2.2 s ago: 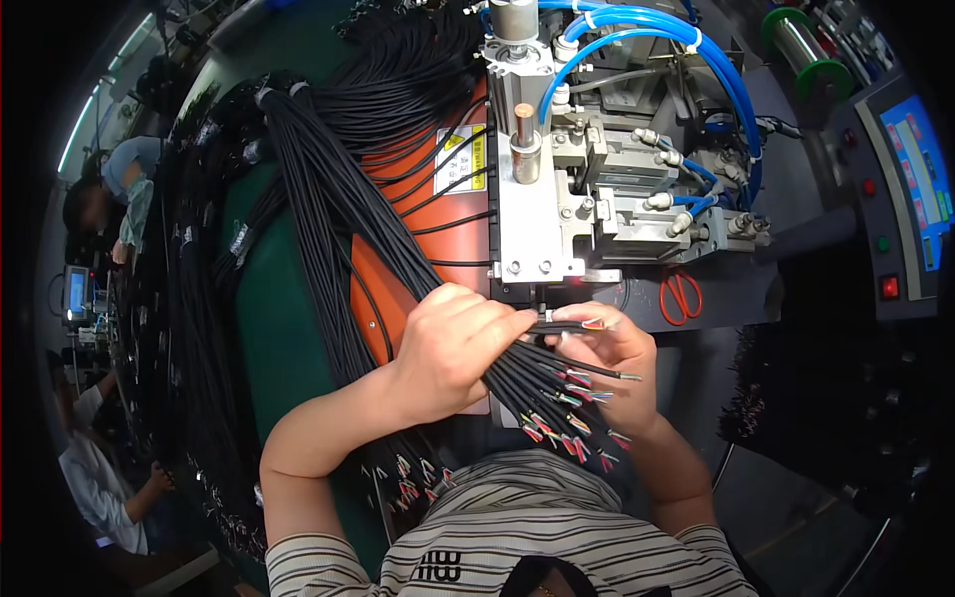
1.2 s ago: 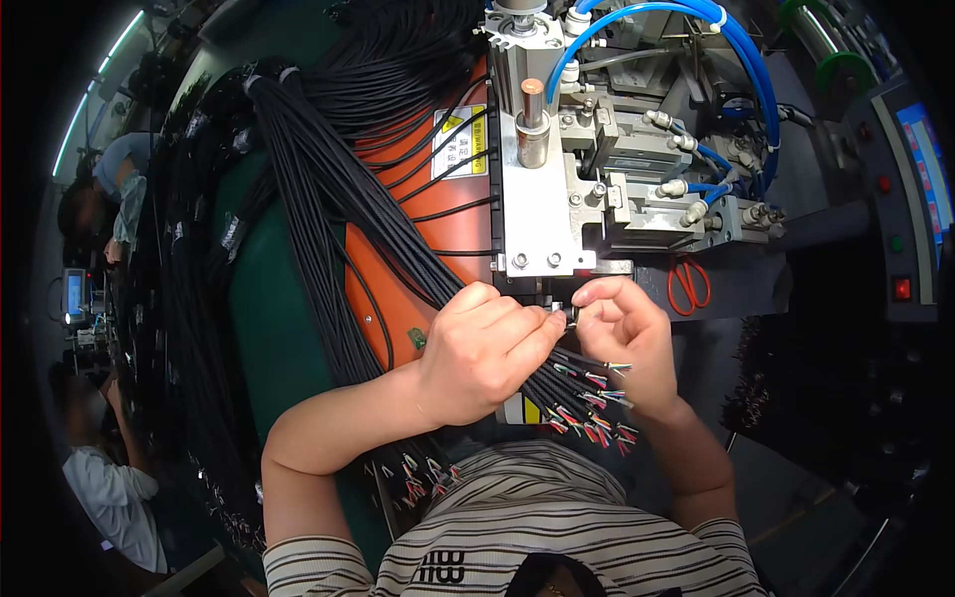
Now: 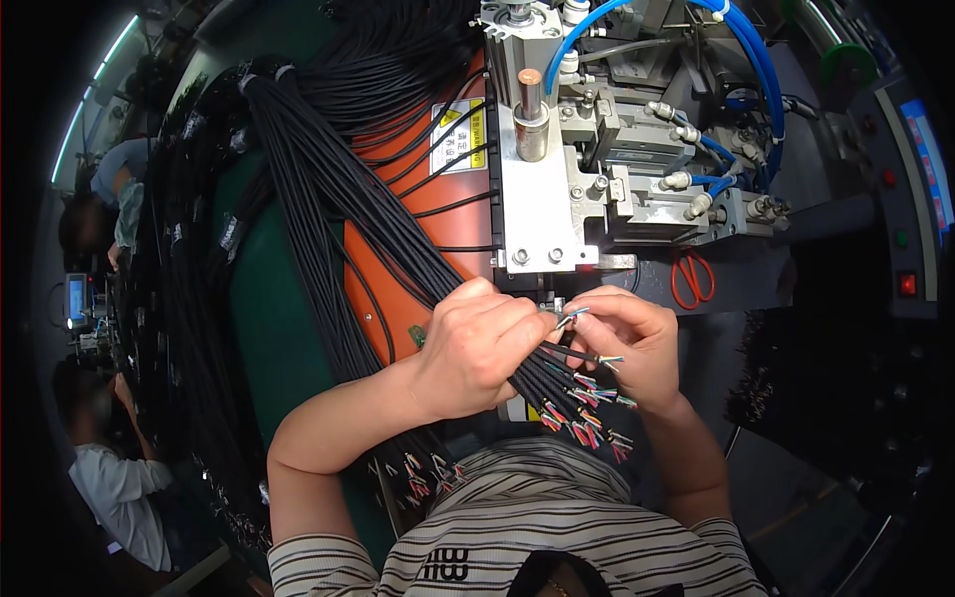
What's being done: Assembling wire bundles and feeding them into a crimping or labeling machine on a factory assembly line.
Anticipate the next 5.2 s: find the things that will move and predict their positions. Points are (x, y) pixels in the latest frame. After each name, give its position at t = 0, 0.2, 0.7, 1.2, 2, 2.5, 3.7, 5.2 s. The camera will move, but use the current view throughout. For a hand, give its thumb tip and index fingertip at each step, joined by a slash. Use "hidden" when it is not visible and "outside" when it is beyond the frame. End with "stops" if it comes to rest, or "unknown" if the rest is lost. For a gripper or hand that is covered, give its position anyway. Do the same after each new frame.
bundle of black cables with colored wire ends: (397, 242) (397, 244) (397, 247) (400, 243) (370, 230) (376, 230) (397, 242) (396, 246)
left hand: (525, 355)/(544, 322) (536, 356)/(547, 324) (530, 367)/(548, 302) (531, 348)/(554, 313) (469, 343)/(501, 309) (501, 370)/(514, 336) (528, 351)/(552, 320) (527, 342)/(545, 306)
right hand: (576, 319)/(565, 309) (572, 324)/(574, 318) (575, 311)/(580, 310) (580, 316)/(578, 310) (564, 307)/(570, 305) (656, 301)/(651, 335) (566, 326)/(566, 307) (574, 317)/(581, 315)

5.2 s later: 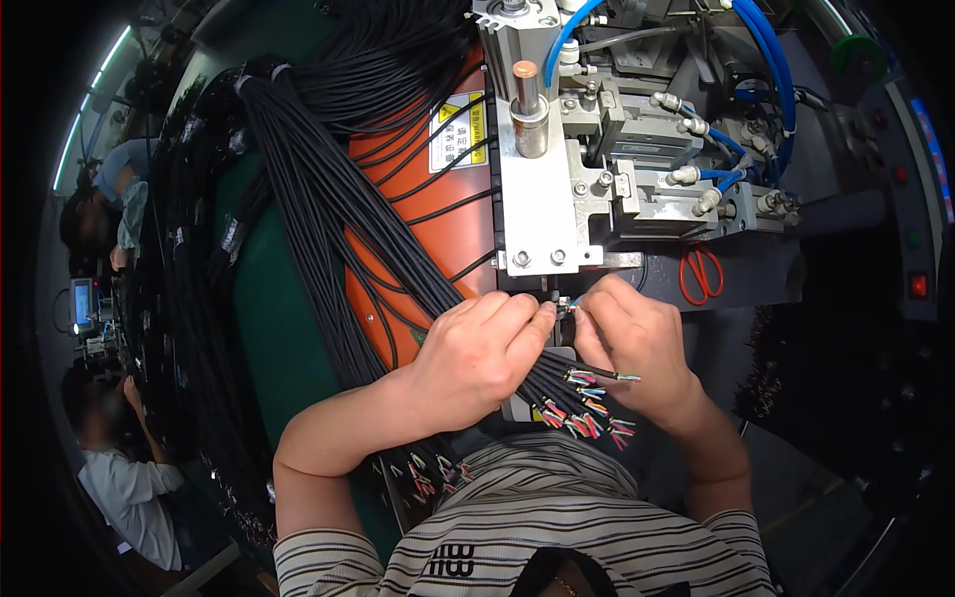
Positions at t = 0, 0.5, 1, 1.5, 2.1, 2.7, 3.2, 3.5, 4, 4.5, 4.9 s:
bundle of black cables with colored wire ends: (397, 246) (398, 247) (398, 248) (370, 225) (379, 239) (393, 247) (389, 245) (393, 246) (392, 243) (390, 251) (394, 251)
left hand: (532, 343)/(551, 306) (528, 351)/(551, 313) (533, 348)/(554, 311) (468, 339)/(504, 303) (527, 369)/(539, 317) (530, 359)/(558, 323) (532, 361)/(550, 326) (544, 366)/(544, 339) (536, 364)/(542, 343) (531, 351)/(551, 311) (530, 355)/(554, 312)
right hand: (580, 316)/(588, 314) (578, 314)/(583, 311) (582, 307)/(586, 296) (582, 304)/(585, 300) (570, 330)/(560, 308) (569, 335)/(572, 317) (586, 323)/(564, 304) (580, 328)/(561, 316) (582, 327)/(566, 316) (582, 314)/(586, 310) (577, 313)/(581, 309)

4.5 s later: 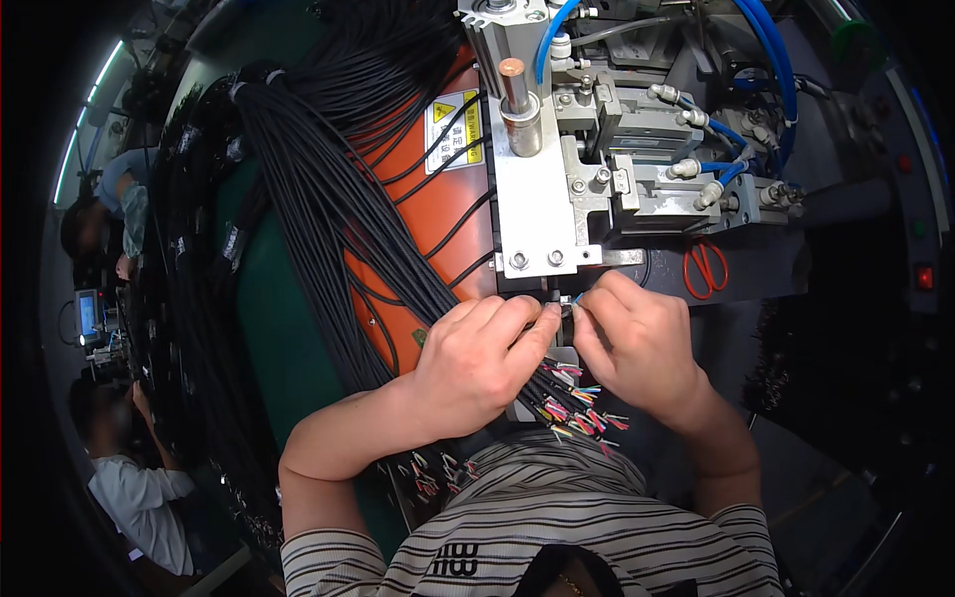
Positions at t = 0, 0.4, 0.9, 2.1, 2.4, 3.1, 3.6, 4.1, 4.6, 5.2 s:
left hand: (533, 350)/(553, 309) (532, 354)/(556, 311) (537, 347)/(556, 306) (531, 359)/(556, 323) (536, 355)/(559, 319) (552, 349)/(543, 327) (545, 360)/(538, 331) (535, 358)/(537, 339) (553, 360)/(544, 336) (534, 346)/(555, 305)
right hand: (584, 311)/(589, 308) (579, 311)/(584, 307) (583, 302)/(586, 296) (579, 325)/(570, 324) (573, 325)/(574, 313) (562, 331)/(556, 299) (575, 329)/(555, 308) (571, 327)/(554, 313) (576, 316)/(566, 305) (582, 314)/(589, 312)

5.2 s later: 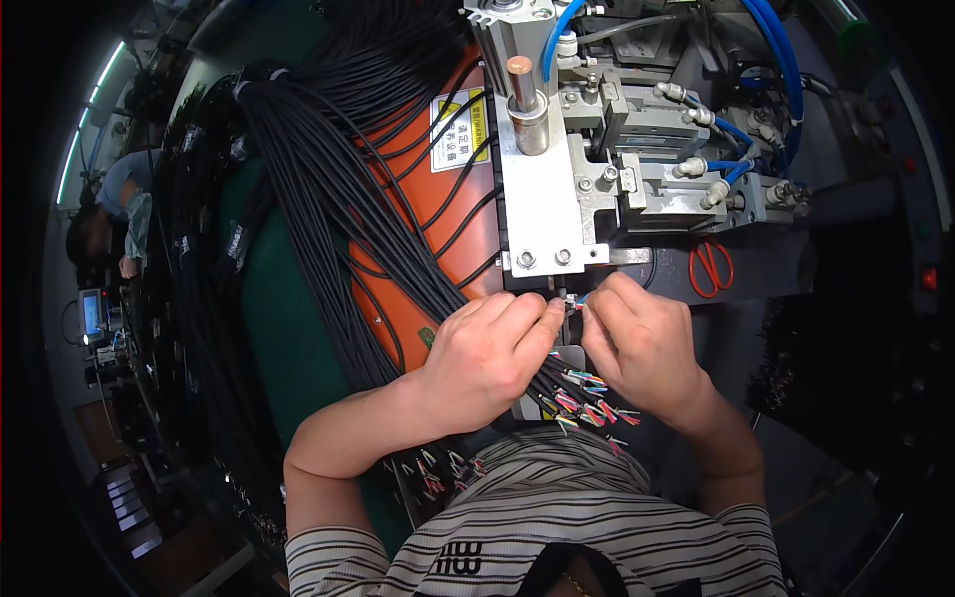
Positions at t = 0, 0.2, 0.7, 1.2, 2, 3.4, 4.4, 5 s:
bundle of black cables with colored wire ends: (397, 254) (398, 252) (399, 253) (396, 248) (360, 221) (386, 247) (389, 245) (394, 245)
left hand: (539, 345)/(561, 304) (538, 347)/(562, 304) (543, 366)/(571, 309) (541, 341)/(561, 305) (510, 369)/(513, 326) (543, 351)/(549, 316) (548, 367)/(543, 336) (546, 372)/(545, 343)
right hand: (587, 313)/(594, 311) (584, 313)/(590, 306) (583, 314)/(589, 306) (587, 300)/(590, 293) (557, 349)/(546, 312) (563, 314)/(561, 285) (578, 319)/(562, 308) (579, 321)/(573, 312)

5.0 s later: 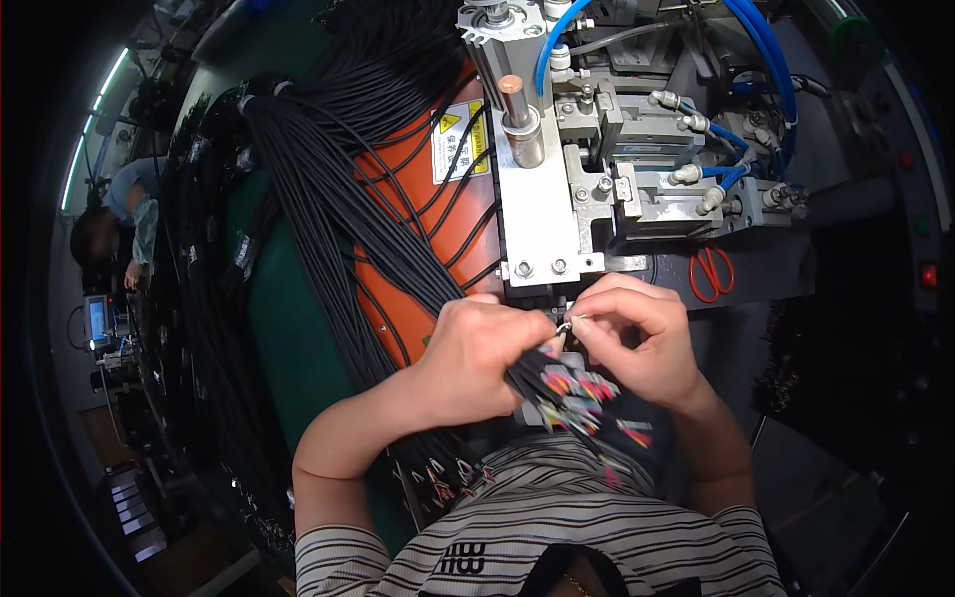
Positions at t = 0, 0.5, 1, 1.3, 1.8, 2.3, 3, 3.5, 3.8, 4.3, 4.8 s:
bundle of black cables with colored wire ends: (397, 255) (396, 261) (398, 258) (400, 259) (401, 259) (400, 258) (374, 241) (378, 243) (383, 246) (398, 257) (407, 249)
left hand: (546, 377)/(546, 349) (529, 356)/(551, 310) (533, 355)/(561, 306) (539, 356)/(568, 315) (543, 363)/(566, 315) (545, 350)/(561, 313) (491, 325)/(498, 297) (513, 344)/(516, 311) (517, 346)/(520, 312) (544, 357)/(551, 334) (539, 352)/(563, 323)
right hand: (578, 328)/(572, 319) (586, 319)/(591, 317) (588, 315)/(589, 310) (587, 315)/(587, 308) (583, 320)/(588, 311) (587, 309)/(588, 303) (572, 343)/(567, 310) (558, 341)/(548, 310) (549, 338)/(540, 319) (594, 318)/(579, 309) (574, 324)/(570, 298)

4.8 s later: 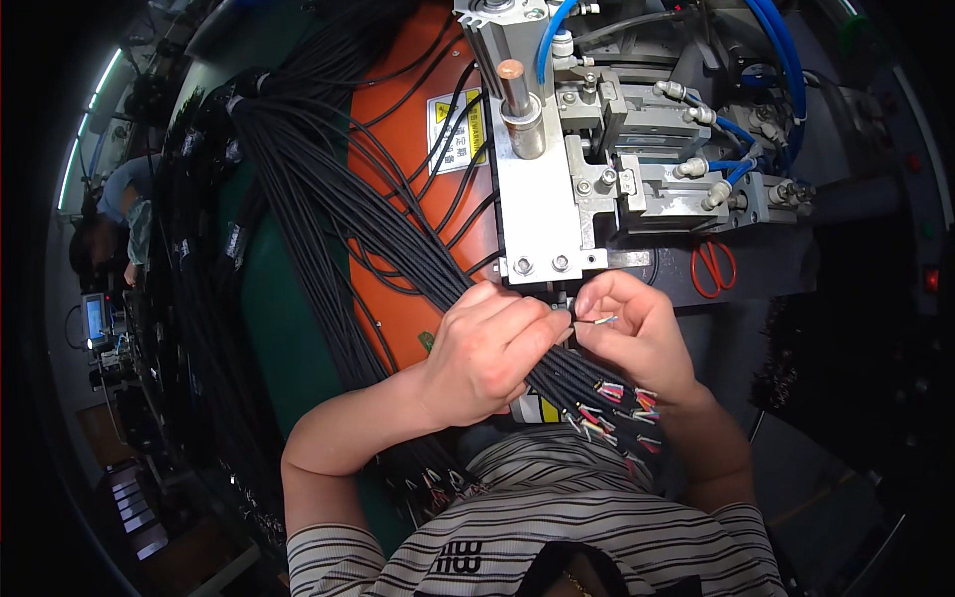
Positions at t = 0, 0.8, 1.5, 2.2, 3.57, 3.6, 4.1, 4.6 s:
bundle of black cables with colored wire ends: (400, 246) (398, 245) (398, 242) (398, 260) (366, 262) (364, 263) (376, 255) (383, 257)
left hand: (537, 351)/(562, 322) (557, 367)/(545, 340) (542, 356)/(545, 336) (535, 360)/(567, 313) (505, 379)/(521, 321) (500, 382)/(514, 322) (529, 379)/(565, 320) (541, 355)/(562, 316)
right hand: (573, 323)/(568, 297) (578, 335)/(562, 318) (580, 323)/(581, 310) (581, 318)/(590, 312) (584, 357)/(570, 336) (579, 357)/(565, 337) (598, 319)/(587, 306) (601, 327)/(598, 327)

